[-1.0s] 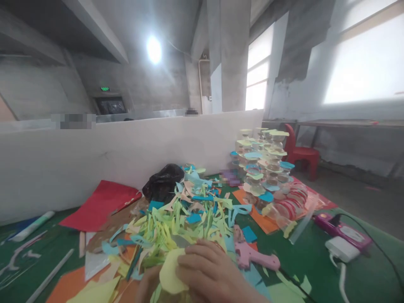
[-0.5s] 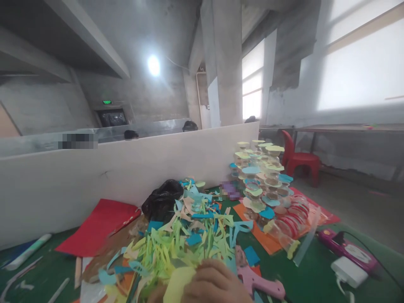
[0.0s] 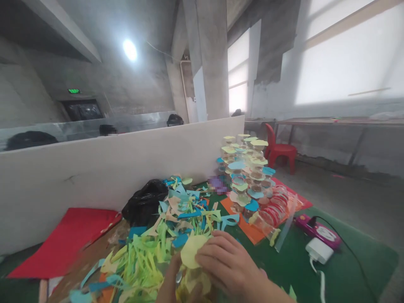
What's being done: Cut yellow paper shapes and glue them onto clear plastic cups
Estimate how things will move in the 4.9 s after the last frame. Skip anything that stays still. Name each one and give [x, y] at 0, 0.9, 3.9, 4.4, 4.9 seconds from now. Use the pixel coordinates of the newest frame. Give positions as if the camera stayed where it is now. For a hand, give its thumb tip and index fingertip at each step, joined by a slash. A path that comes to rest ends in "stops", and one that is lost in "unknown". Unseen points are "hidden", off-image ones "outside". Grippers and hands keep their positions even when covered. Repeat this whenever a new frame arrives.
clear cup with round yellow paper top: [194, 257] [217, 241] hidden hidden hidden
left hand: [198, 277]/[195, 250] [223, 260]/[220, 253] unknown
right hand: [205, 264]/[196, 263] [229, 259]/[223, 247] [198, 281]/[194, 279] [200, 284]/[197, 279] [196, 295]/[191, 292]

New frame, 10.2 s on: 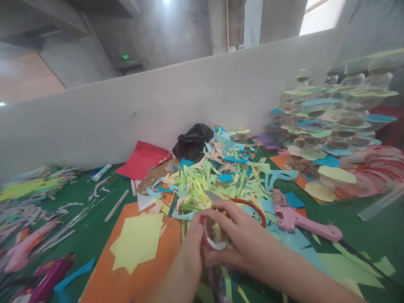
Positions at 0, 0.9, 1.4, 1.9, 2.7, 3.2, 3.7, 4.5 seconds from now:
clear cup with red rim: [216, 232] [211, 235] [207, 232] [202, 229] [213, 245] [213, 248] [170, 230] [127, 213]
clear cup with pale pink rim: hidden hidden [374, 167] [402, 175] [221, 240] [221, 242] [232, 224] [217, 232]
left hand: [203, 220]/[211, 217] [211, 224]/[209, 210] unknown
right hand: [205, 263]/[200, 219] [211, 260]/[203, 219] [376, 179]/[379, 184] outside/[395, 173] [224, 225]/[218, 230] [226, 227]/[222, 234] [238, 215]/[236, 217] [227, 227]/[230, 236]

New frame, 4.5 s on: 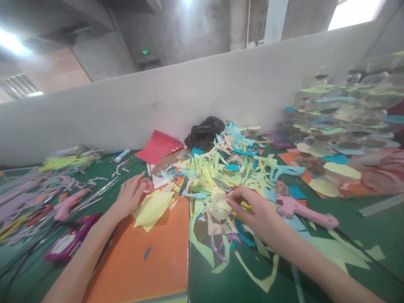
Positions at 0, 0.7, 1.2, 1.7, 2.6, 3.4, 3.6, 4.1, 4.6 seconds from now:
clear cup with pale pink rim: [222, 204] [221, 199] [220, 193] [217, 186] [217, 184] [211, 180] [214, 180] [213, 181] [217, 183]
pink hot glue gun: [300, 210] [300, 210] [290, 201] [289, 173] [275, 186] [275, 192] [272, 193] [272, 194] [276, 184]
left hand: [145, 183]/[145, 176] [222, 189]/[229, 195] [227, 201]/[220, 187] [219, 192]/[211, 180] [217, 191]/[210, 181] [211, 185]/[204, 174] [214, 187]/[207, 178] stops
right hand: [230, 200]/[232, 208] [261, 183]/[255, 186] [301, 208]/[294, 198] [273, 184]/[277, 194] [257, 193]/[277, 217] [258, 200]/[278, 226] [255, 205]/[272, 224] [254, 205]/[276, 228] [258, 193]/[273, 216]

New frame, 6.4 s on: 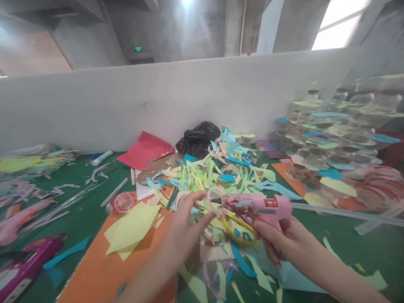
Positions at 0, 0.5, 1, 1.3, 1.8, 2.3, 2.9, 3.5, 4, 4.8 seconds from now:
clear cup with pale pink rim: [215, 200] [203, 191] [146, 192] [68, 246] [91, 269] [174, 253] [185, 264] [203, 256] hidden hidden
pink hot glue gun: [264, 207] [278, 200] [282, 211] [286, 219] stops
yellow paper square: [133, 227] [133, 227] [133, 227] [133, 227] [189, 247] [176, 231] [198, 243] [202, 224] [203, 204] [177, 180]
left hand: [210, 211]/[206, 197] [200, 198]/[195, 189] [148, 203]/[141, 192] [72, 258]/[69, 242] [73, 298]/[83, 268] [177, 268]/[169, 244] [189, 273]/[179, 248] [213, 267]/[199, 241] unknown
right hand: [247, 222]/[266, 248] [264, 208]/[266, 222] unknown

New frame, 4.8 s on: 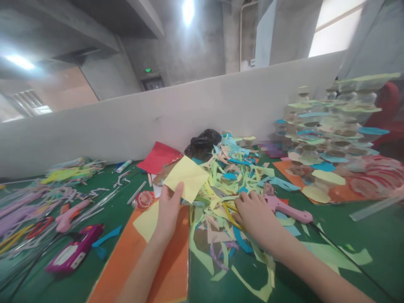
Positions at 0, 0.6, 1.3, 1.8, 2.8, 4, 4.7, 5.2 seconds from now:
yellow paper square: [186, 178] [179, 176] [162, 175] [171, 175] [176, 177] [191, 181] [194, 186] [193, 185]
scissors with red and yellow handles: [230, 203] [231, 209] [230, 178] [226, 196] [217, 209] [221, 205] stops
left hand: [181, 183]/[179, 177] [179, 181]/[171, 172] [163, 179]/[156, 170] [171, 181]/[166, 173] [179, 183]/[172, 172] [189, 186]/[186, 178] [193, 189]/[192, 179] [189, 188]/[187, 177]
right hand: [236, 211]/[238, 208] [253, 210]/[242, 209] [231, 182]/[233, 182] [213, 205]/[224, 207] [202, 213]/[222, 222] [210, 215]/[226, 222] [213, 214]/[231, 224] [213, 210]/[233, 218]

